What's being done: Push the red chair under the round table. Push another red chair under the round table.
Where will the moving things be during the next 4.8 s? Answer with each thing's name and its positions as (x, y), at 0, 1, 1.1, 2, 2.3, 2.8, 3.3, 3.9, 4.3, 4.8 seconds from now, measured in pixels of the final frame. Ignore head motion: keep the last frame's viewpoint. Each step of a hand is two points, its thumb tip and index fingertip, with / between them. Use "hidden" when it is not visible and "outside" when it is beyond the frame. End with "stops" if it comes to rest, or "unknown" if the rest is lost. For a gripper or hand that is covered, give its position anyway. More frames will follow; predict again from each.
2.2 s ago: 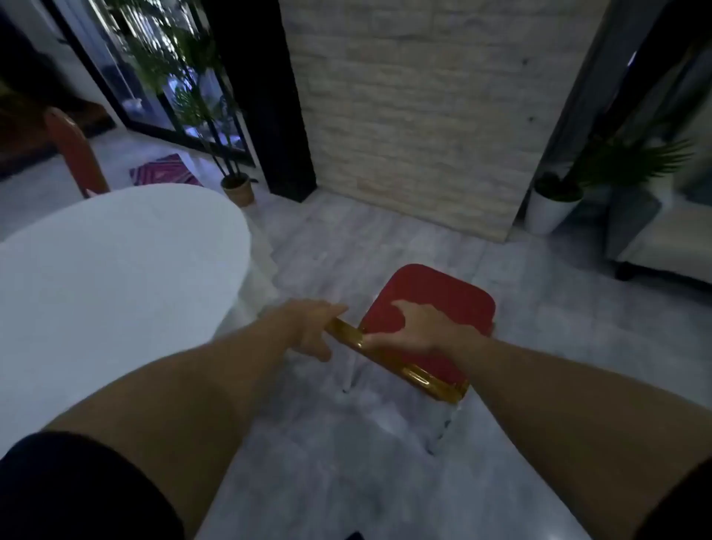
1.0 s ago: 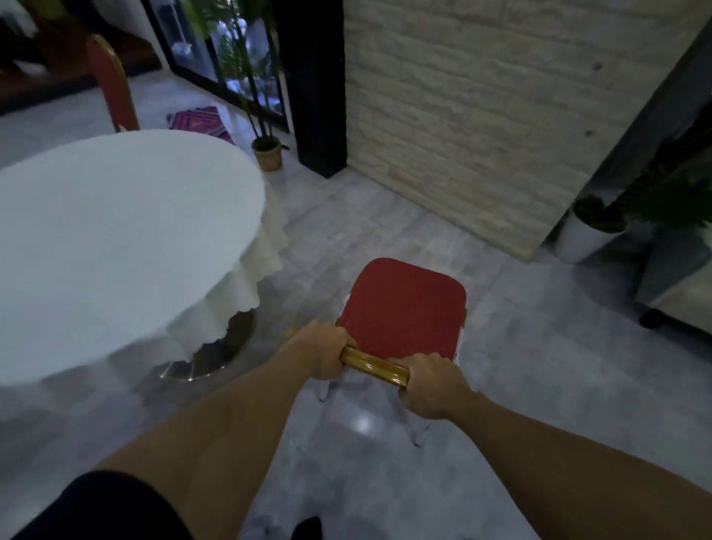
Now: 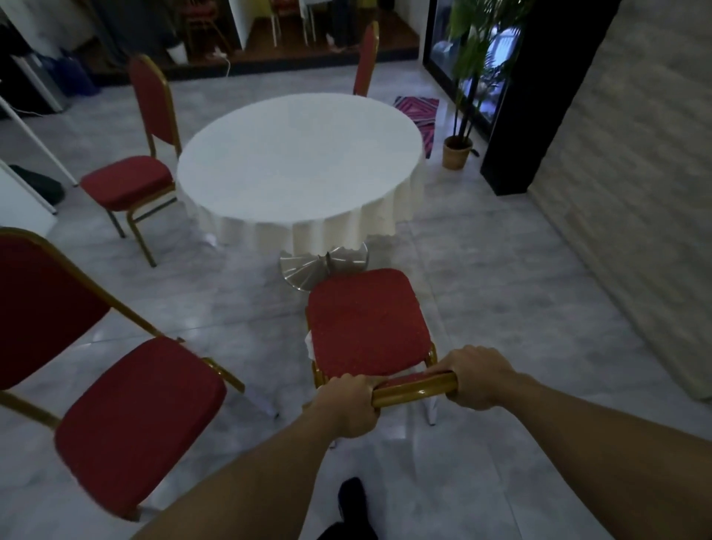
red chair with gold frame: (369, 351) (355, 241) (355, 237) (339, 315) stops
left hand: (376, 405)/(389, 394) (349, 271)/(361, 268) (348, 267)/(362, 263) (456, 136)/(432, 131) (491, 81)/(471, 77) (506, 43)/(490, 45) (513, 12)/(492, 17) (469, 0)/(450, 4) outside outside
right hand: (445, 386)/(417, 378) (397, 252)/(381, 256) (395, 248)/(380, 252) (463, 134)/(464, 138) (507, 67)/(511, 79) (523, 38)/(532, 53) (524, 9)/(522, 18) outside/(482, 1) outside outside

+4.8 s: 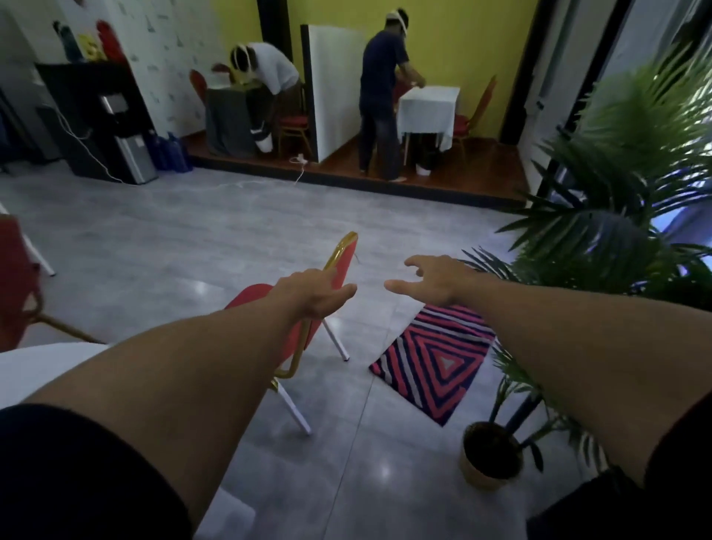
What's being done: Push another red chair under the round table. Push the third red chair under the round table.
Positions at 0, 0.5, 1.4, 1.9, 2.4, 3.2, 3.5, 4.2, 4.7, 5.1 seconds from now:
red chair with gold frame: (298, 328) (298, 328) (299, 291) (299, 292) (314, 312) (323, 350) (296, 366) (260, 394) (240, 490) (240, 490)
left hand: (360, 281)/(337, 275) (350, 254)/(327, 248) (336, 271)/(333, 271) (335, 272)/(330, 271) (368, 268)/(356, 269) (382, 294)/(365, 292) (351, 313)/(342, 308) (307, 341)/(289, 340) (254, 272)/(217, 303) (169, 206)/(133, 221)
right hand: (382, 282)/(404, 260) (370, 254)/(379, 230) (354, 257)/(333, 251) (346, 255)/(340, 260) (355, 247)/(353, 256) (355, 270)/(360, 276) (326, 284)/(333, 286) (278, 308)/(282, 317) (253, 266)/(214, 279) (180, 199)/(142, 198)

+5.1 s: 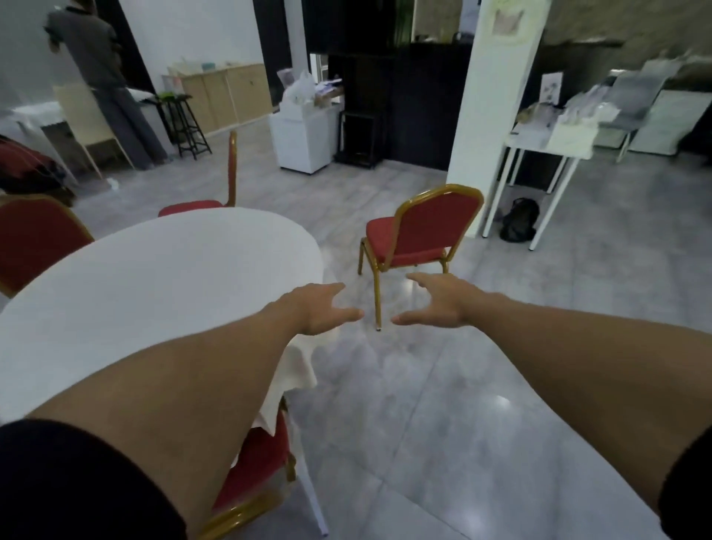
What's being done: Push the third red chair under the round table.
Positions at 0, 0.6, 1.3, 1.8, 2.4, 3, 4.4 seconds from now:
red chair with gold frame and legs: (417, 236) (417, 236) (417, 236) (417, 236) (417, 235) (416, 230) (399, 244)
left hand: (364, 310)/(343, 282) (482, 229)/(454, 210) (475, 180)/(455, 179) (457, 191)/(436, 181) (434, 204)/(435, 205) (446, 203)/(444, 206) (444, 217)/(436, 222)
right hand: (388, 320)/(405, 273) (506, 239)/(515, 208) (484, 180)/(488, 162) (463, 186)/(459, 173) (452, 201)/(446, 202) (463, 199)/(456, 204) (433, 202)/(434, 208)

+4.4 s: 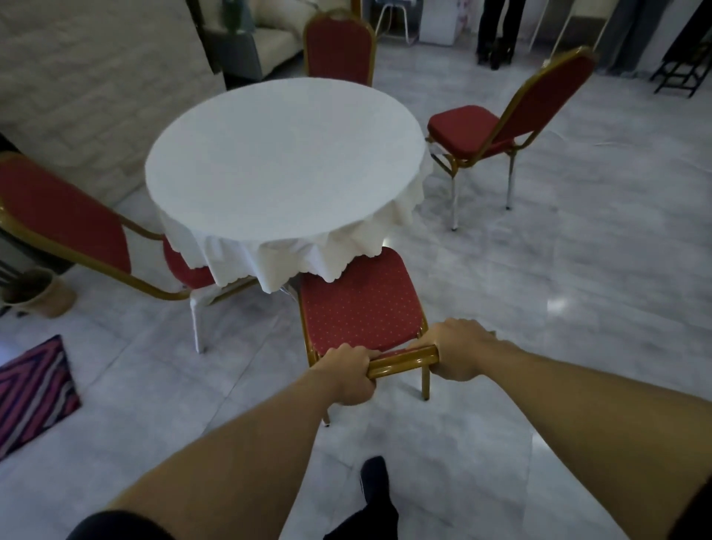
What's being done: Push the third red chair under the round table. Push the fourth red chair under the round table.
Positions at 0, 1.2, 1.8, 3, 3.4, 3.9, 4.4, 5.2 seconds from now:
red chair with gold frame and legs: (365, 325) (380, 298) (396, 276) stops
red chair with gold frame: (495, 125) (495, 125) (495, 125) (495, 125) (495, 125) (495, 121) (488, 133) (496, 164)
left hand: (368, 380)/(378, 371) (458, 257)/(421, 252) (574, 157)/(539, 141) (642, 43)/(607, 36) (629, 39)/(601, 36) (577, 63)/(552, 59) (558, 73)/(554, 77) (616, 82)/(606, 92)
right hand: (433, 360)/(416, 365) (466, 281)/(446, 261) (610, 149)/(592, 127) (670, 30)/(667, 14) (653, 34)/(642, 16) (598, 50)/(581, 37) (580, 65)/(569, 73) (608, 64)/(603, 76)

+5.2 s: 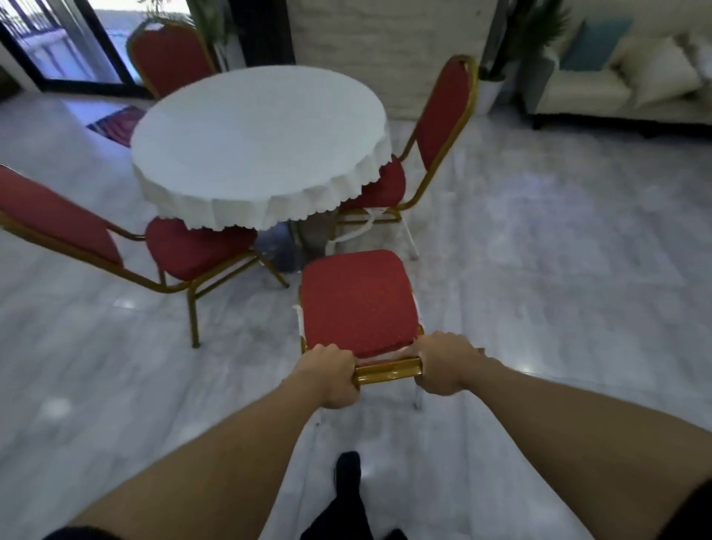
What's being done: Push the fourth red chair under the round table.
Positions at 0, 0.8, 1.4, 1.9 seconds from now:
red chair with gold frame: (362, 328) (319, 297) (313, 275) (313, 272)
left hand: (354, 383)/(356, 381) (302, 319)/(318, 316) (291, 259)/(303, 254) (304, 255)/(307, 254)
right hand: (419, 370)/(381, 363) (355, 293)/(333, 296) (339, 234)/(325, 240) (335, 238)/(328, 239)

